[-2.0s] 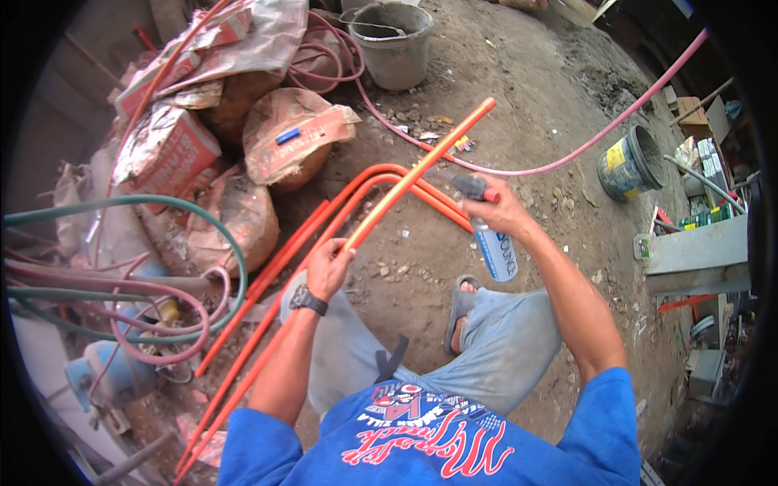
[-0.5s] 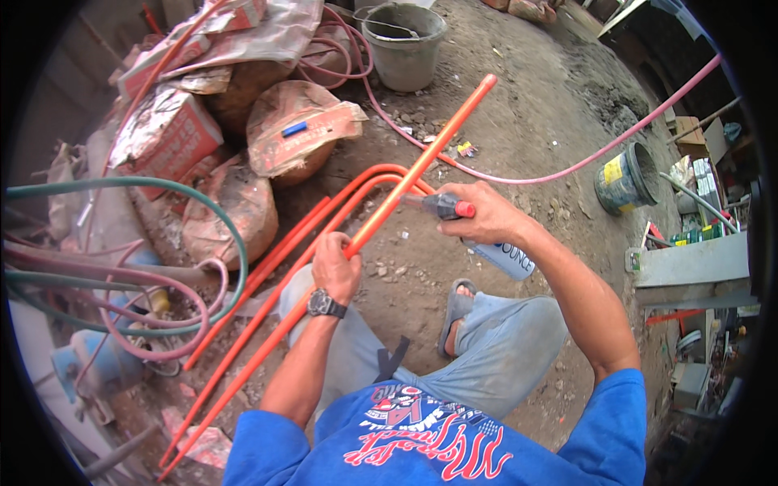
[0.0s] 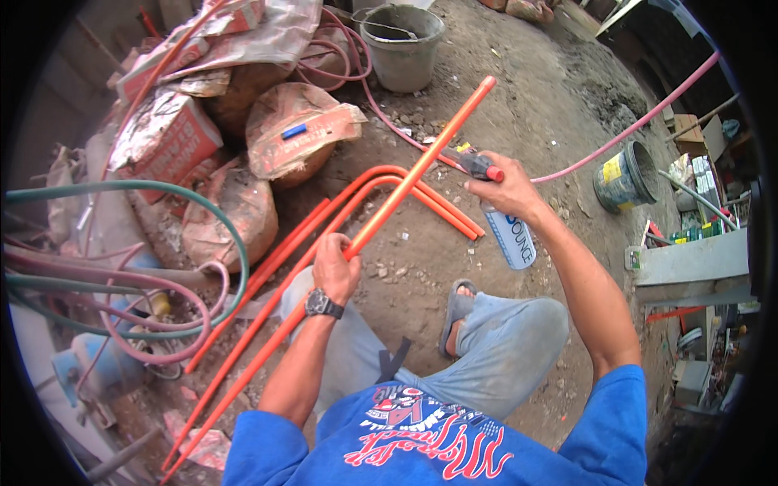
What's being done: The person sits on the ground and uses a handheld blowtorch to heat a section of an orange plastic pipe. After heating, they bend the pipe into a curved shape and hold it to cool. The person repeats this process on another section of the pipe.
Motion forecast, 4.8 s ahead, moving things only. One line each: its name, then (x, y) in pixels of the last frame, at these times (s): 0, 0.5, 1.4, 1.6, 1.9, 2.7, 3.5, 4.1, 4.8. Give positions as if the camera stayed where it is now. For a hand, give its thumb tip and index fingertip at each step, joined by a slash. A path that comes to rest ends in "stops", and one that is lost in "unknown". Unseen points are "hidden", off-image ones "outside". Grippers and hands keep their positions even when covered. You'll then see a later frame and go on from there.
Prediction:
blowtorch with blue and white gas canister: (506, 224) (504, 235) (509, 215) (501, 227) (495, 230) (495, 232) (488, 254) (501, 234) (498, 227)
right hand: (469, 191)/(470, 172) (467, 205)/(463, 186) (483, 182)/(483, 172) (471, 195)/(470, 186) (464, 199)/(463, 187) (469, 203)/(469, 192) (457, 230)/(454, 207) (471, 209)/(467, 195) (469, 192)/(467, 175)

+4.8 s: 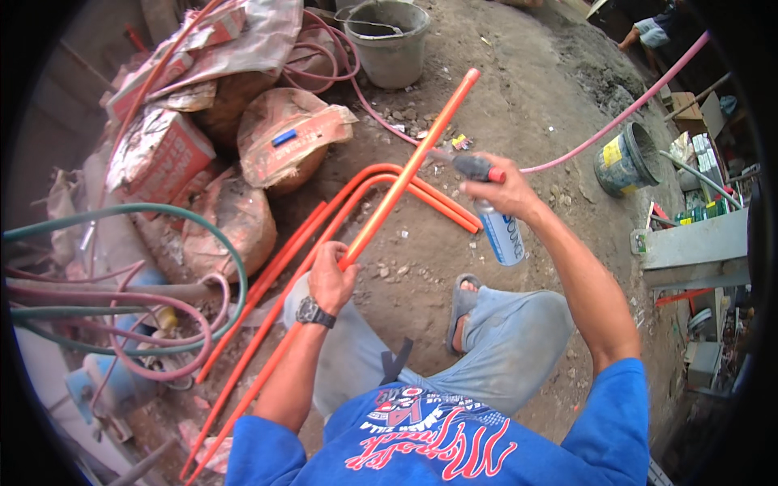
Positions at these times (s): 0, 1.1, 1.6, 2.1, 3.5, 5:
orange plastic pipe: (356, 248) (358, 246) (364, 245) (362, 249) (353, 266) (353, 266)
blowtorch with blue and white gas canister: (497, 222) (504, 226) (506, 225) (490, 252) (324, 164) (288, 196)
left hand: (357, 266)/(343, 249) (357, 265)/(343, 251) (360, 261)/(359, 261) (362, 261)/(360, 257) (352, 188)/(318, 158) (310, 197)/(307, 206)
right hand: (465, 188)/(463, 170) (471, 194)/(471, 176) (478, 191)/(479, 175) (457, 223)/(457, 204) (465, 243)/(461, 219) (466, 254)/(467, 231)

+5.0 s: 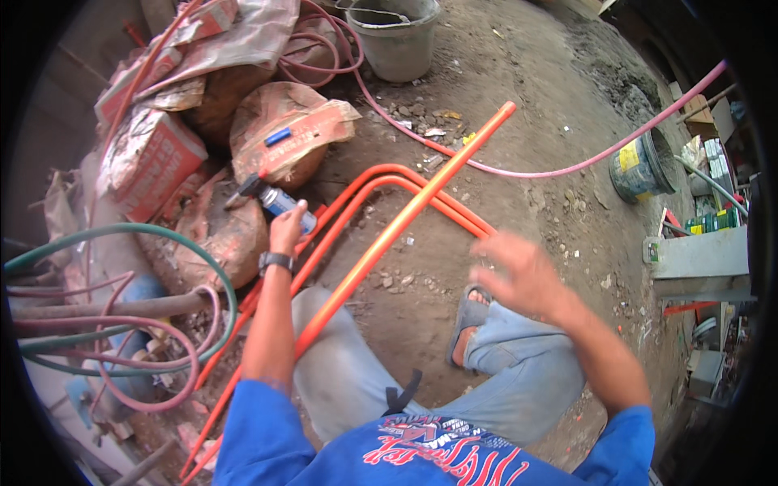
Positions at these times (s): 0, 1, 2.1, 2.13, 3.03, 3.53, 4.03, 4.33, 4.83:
orange plastic pipe: (362, 266) (359, 258) (370, 249) (370, 249) (369, 250) (365, 251) (365, 252) (365, 252) (356, 260)
left hand: (303, 202)/(301, 211) (374, 237)/(379, 253) (406, 213)/(401, 231) (407, 214)/(401, 231) (407, 217)/(402, 234) (407, 216)/(403, 233) (409, 218)/(404, 234) (408, 218)/(405, 232) (411, 238)/(410, 219)
right hand: (476, 277)/(477, 250) (489, 183)/(492, 165) (503, 209)/(516, 200) (503, 210)/(516, 201) (509, 231)/(524, 224) (509, 236)/(526, 230) (509, 245)/(526, 239) stops

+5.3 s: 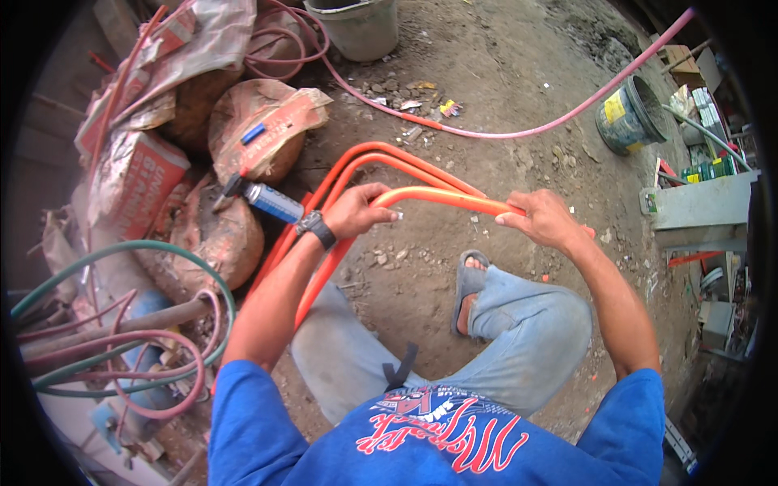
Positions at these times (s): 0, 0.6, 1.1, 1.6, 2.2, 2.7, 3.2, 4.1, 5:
orange plastic pipe: (345, 245) (347, 240) (356, 224) (361, 219) (362, 225) (361, 230) (347, 248) (377, 281) (377, 287)
left hand: (399, 217)/(396, 201) (393, 212)/(388, 209) (389, 173)/(390, 195) (402, 174)/(401, 184) (408, 179)/(403, 187) (410, 172)/(408, 174) (340, 218)/(361, 231) (393, 293)/(376, 284) (395, 300)/(374, 296)
right hand: (499, 222)/(515, 216) (495, 217)/(511, 210) (495, 200)/(513, 192) (493, 181)/(510, 173) (493, 181)/(511, 174) (466, 180)/(483, 177) (434, 175)/(459, 176) (414, 243)/(416, 232) (410, 249)/(408, 229)

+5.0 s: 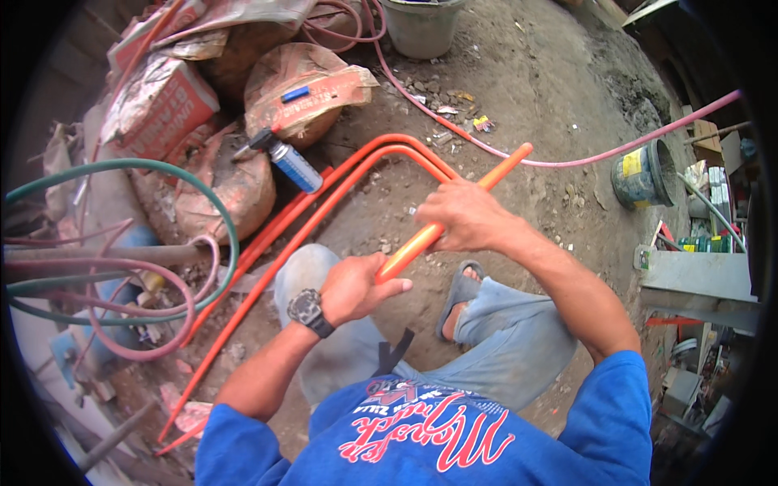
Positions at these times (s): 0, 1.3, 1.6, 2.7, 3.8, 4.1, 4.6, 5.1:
orange plastic pipe: (389, 270) (427, 230) (428, 230) (446, 214) (394, 232) (388, 231) stops
left hand: (404, 286)/(383, 278) (436, 235)/(421, 242) (435, 235)/(421, 243) (452, 214)/(440, 223) (409, 254)/(396, 240) (402, 252)/(389, 248) (400, 245)/(393, 235) (408, 246)/(397, 235)
right hand: (429, 240)/(431, 221) (465, 230)/(474, 240) (468, 235)/(473, 244) (478, 230)/(493, 216) (478, 236)/(491, 228) (479, 243)/(495, 236) stops

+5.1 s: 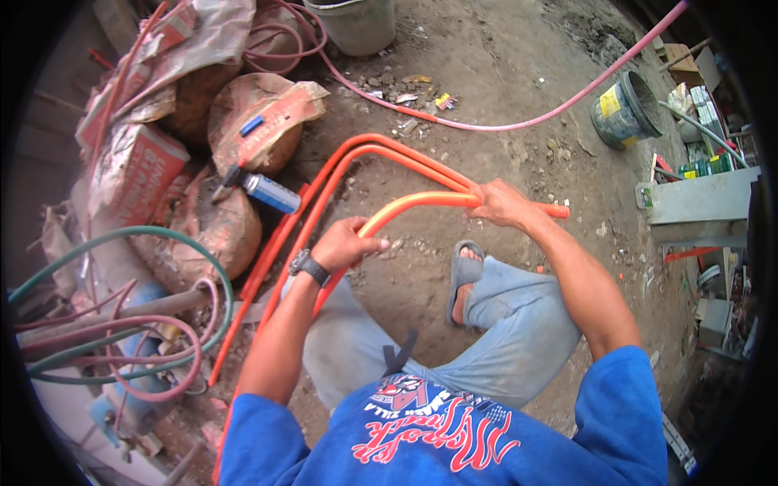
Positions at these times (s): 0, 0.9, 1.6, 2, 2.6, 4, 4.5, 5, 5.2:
orange plastic pipe: (366, 231) (347, 244) (335, 265) (336, 267) (340, 266) (336, 251) stops
left hand: (388, 245)/(377, 236) (418, 230)/(415, 218) (466, 179)/(467, 174) (469, 188)/(470, 181) (476, 203)/(478, 202) (449, 214)/(438, 208) (400, 202)/(382, 209) stops
right hand: (464, 221)/(477, 210) (451, 199)/(466, 202) (426, 184)/(431, 182) (400, 208)/(402, 207) (402, 205)/(406, 209) (478, 176)/(480, 178) (474, 180)/(479, 170) (475, 192)/(481, 180) (474, 195)/(480, 182)

